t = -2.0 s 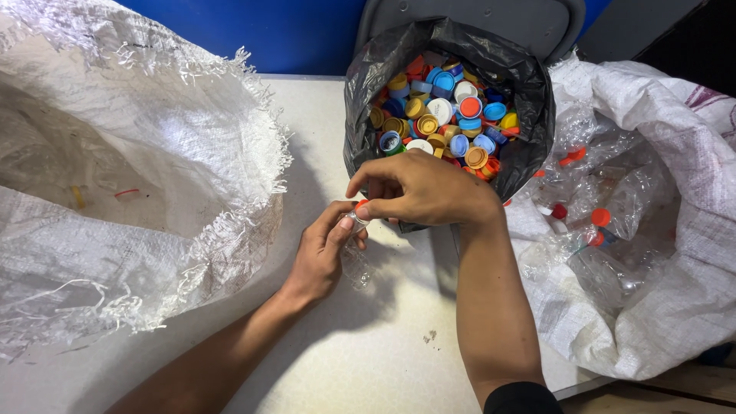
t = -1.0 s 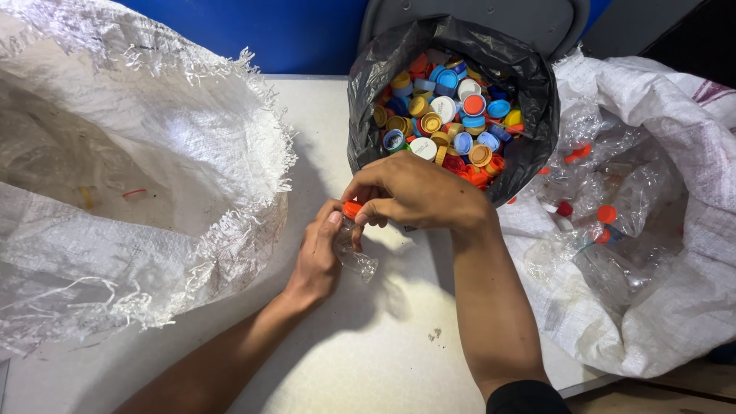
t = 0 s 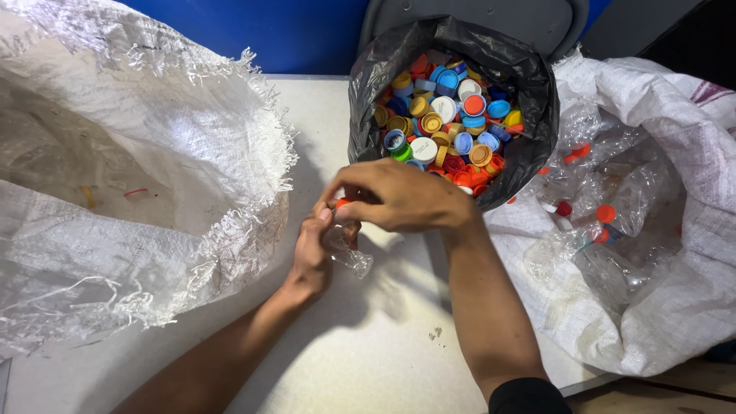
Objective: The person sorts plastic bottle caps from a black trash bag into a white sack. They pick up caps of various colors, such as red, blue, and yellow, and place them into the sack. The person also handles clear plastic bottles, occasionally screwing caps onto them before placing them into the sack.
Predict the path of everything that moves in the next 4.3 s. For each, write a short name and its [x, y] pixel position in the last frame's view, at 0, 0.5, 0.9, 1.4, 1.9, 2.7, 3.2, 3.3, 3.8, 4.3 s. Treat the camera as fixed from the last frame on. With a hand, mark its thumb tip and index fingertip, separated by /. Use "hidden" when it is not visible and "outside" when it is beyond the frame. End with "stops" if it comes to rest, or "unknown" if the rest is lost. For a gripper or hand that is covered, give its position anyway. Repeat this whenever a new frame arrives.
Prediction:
small clear plastic bottle: [348, 246] [350, 246] [343, 248] [332, 239] [355, 244] [656, 190] hidden hidden hidden hidden
red bottle cap: [342, 204] hidden hidden hidden hidden [702, 170] hidden hidden hidden hidden
left hand: [326, 210]/[348, 187] [328, 210]/[344, 218] [320, 209]/[344, 214] [309, 207]/[337, 218] [336, 213]/[346, 198] [343, 211]/[350, 191] [362, 213]/[365, 204] [369, 216]/[371, 217] [353, 216]/[352, 214] [351, 214]/[346, 201]
right hand: [342, 211]/[336, 198] [329, 188]/[325, 178] [324, 190]/[323, 176] [315, 191]/[304, 178] [331, 188]/[351, 179] [674, 174]/[689, 157] [648, 154]/[654, 140] [597, 127]/[604, 126] [115, 184]/[111, 159] [47, 76]/[38, 61]

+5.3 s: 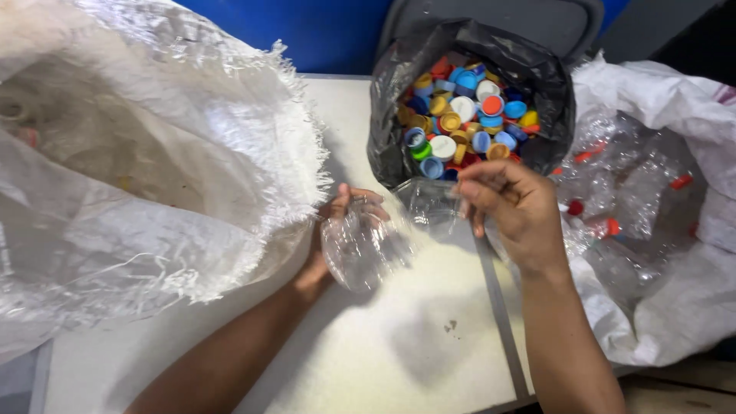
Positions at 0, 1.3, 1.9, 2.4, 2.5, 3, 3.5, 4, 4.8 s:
crumpled clear plastic bottle: [374, 236] [387, 267] stops
blue cap with red center: [492, 106] [513, 106] [491, 97] [490, 108] [490, 109] [496, 108] [495, 109] [510, 107] [516, 107]
left hand: [342, 187]/[376, 202] [391, 236]/[406, 225] stops
right hand: [471, 181]/[470, 172] [505, 119]/[515, 86] [489, 107]/[498, 75] [490, 116]/[481, 100] [492, 116]/[484, 98] [498, 123]/[491, 94] [496, 122]/[497, 98] [494, 110]/[512, 100] [504, 114]/[524, 102]

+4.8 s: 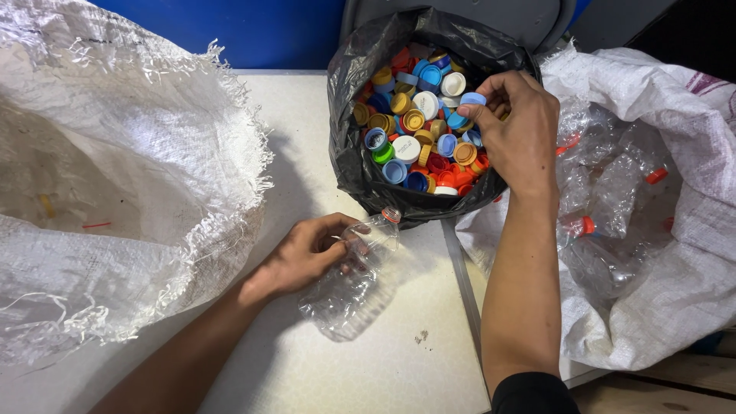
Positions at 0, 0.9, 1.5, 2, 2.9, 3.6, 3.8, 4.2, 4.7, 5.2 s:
crumpled clear plastic bottle: [346, 274] [337, 270] [328, 274] [328, 276] [327, 279] [326, 280] [327, 281] [323, 280] [324, 279] [329, 288]
blue cap with red center: [473, 101] [446, 115] stops
red bottle cap: hidden [460, 154] [376, 179] [363, 201] [364, 221] [362, 219] hidden hidden hidden hidden
left hand: [351, 245]/[364, 230] [346, 233]/[359, 212] [353, 227]/[351, 234] [355, 231]/[350, 246] [358, 237]/[356, 250] [359, 236]/[361, 247] [359, 238]/[358, 250] [351, 230]/[353, 244] [349, 230]/[350, 246] [355, 237]/[350, 235]
right hand: [461, 109]/[481, 96] [462, 163]/[475, 153] [372, 190]/[368, 175] [371, 207]/[359, 191] [372, 227]/[358, 212] [365, 226]/[354, 214] [356, 223]/[347, 216] [337, 203]/[340, 201] [336, 205]/[344, 204] [339, 215]/[355, 212]

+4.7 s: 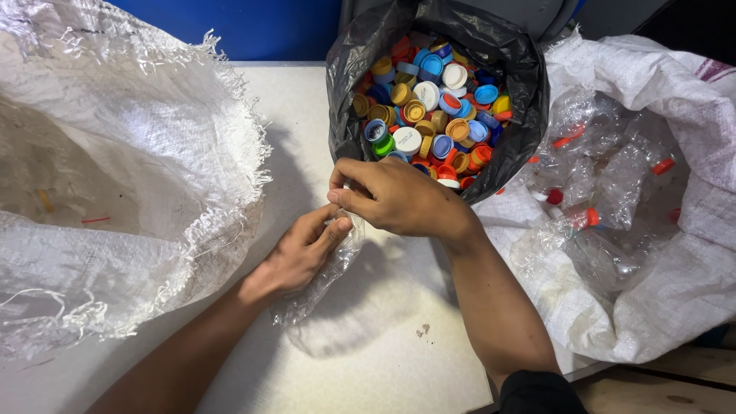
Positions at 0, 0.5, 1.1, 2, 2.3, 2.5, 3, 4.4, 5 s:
crumpled clear plastic bottle: [322, 271] [328, 280] [328, 284] [321, 289] [321, 288] [321, 288] [319, 287] [319, 288] [314, 278]
red bottle cap: hidden hidden hidden hidden hidden hidden hidden [414, 79] [412, 222]
left hand: [347, 221]/[348, 237] [353, 228]/[349, 226] [355, 234]/[360, 223] [359, 241]/[360, 234] [358, 241]/[357, 235] [359, 241]/[358, 235] [358, 243]/[359, 236] [358, 244]/[359, 237] [335, 227]/[344, 219]
right hand: [332, 196]/[340, 195] [335, 206]/[352, 203] [433, 119]/[430, 108] [399, 54]/[404, 19] [397, 52]/[414, 38] [431, 85]/[448, 68] [392, 49]/[396, 36] [412, 96]/[416, 84] [380, 223]/[379, 230]

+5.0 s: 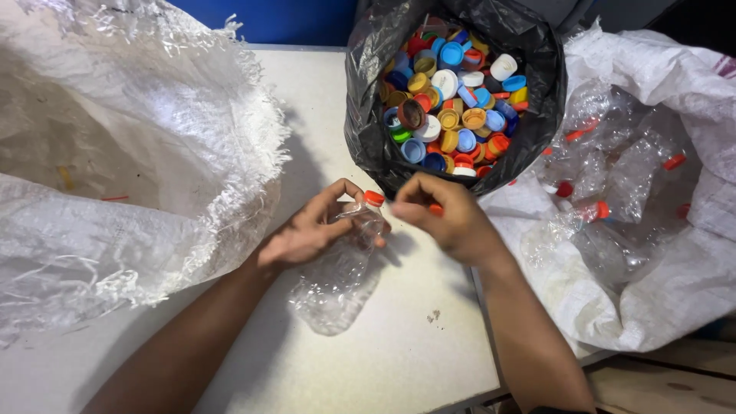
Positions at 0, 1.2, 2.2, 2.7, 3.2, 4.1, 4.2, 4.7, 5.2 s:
crumpled clear plastic bottle: [337, 262] [325, 289] [328, 286] [327, 286] [328, 292] [327, 289] [324, 292] [327, 291] [328, 287]
red bottle cap: [374, 198] [393, 212] hidden hidden hidden hidden hidden hidden hidden
red bottle cap: [436, 209] hidden hidden [376, 221] [381, 232] [441, 140] hidden hidden hidden
red bottle cap: hidden hidden hidden hidden hidden hidden hidden [418, 128] [383, 219]
left hand: [359, 213]/[367, 205] [382, 255]/[381, 257] [383, 253]/[379, 252] [382, 252]/[376, 246] [380, 263]/[383, 248] [379, 252]/[381, 249] stops
right hand: [406, 210]/[403, 217] [397, 226]/[382, 202] [390, 204]/[377, 190] [385, 226]/[362, 212] [387, 249]/[366, 224] [433, 170]/[429, 132] [463, 115]/[475, 76] [425, 131]/[429, 121] [396, 230]/[388, 214]

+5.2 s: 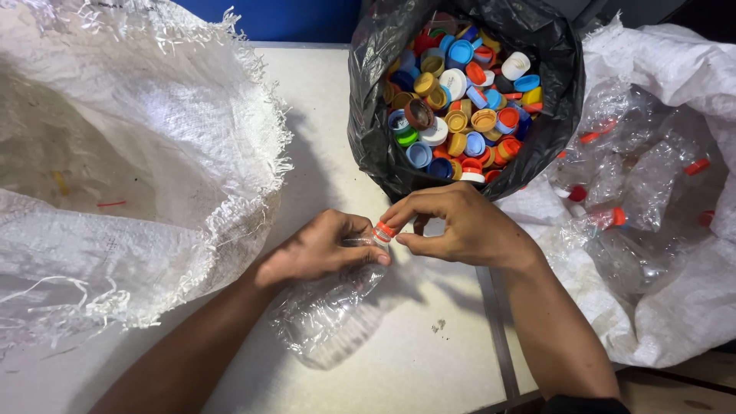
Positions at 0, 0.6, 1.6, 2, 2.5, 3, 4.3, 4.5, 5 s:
crumpled clear plastic bottle: [327, 297] [323, 300] [322, 301] [327, 302] [326, 308] [448, 265] [657, 153] [644, 159] [644, 159]
red bottle cap: [385, 229] [384, 238] [384, 240] [385, 241] [382, 246] [544, 267] [728, 188] [707, 199] [707, 199]
left hand: [385, 262]/[380, 255] [384, 271]/[378, 261] [383, 267]/[387, 258] [384, 268]/[378, 258] [385, 276]/[384, 263] [373, 228]/[388, 235] [378, 234]/[387, 235] [378, 235]/[385, 235] [375, 235]/[376, 237]
right hand: [399, 241]/[391, 224] [393, 251]/[378, 229] [373, 244]/[393, 245] [382, 266]/[382, 240] [392, 255]/[378, 240] [542, 290]/[545, 259] [729, 196]/outside [653, 151]/[656, 122] [251, 115]/[225, 87]

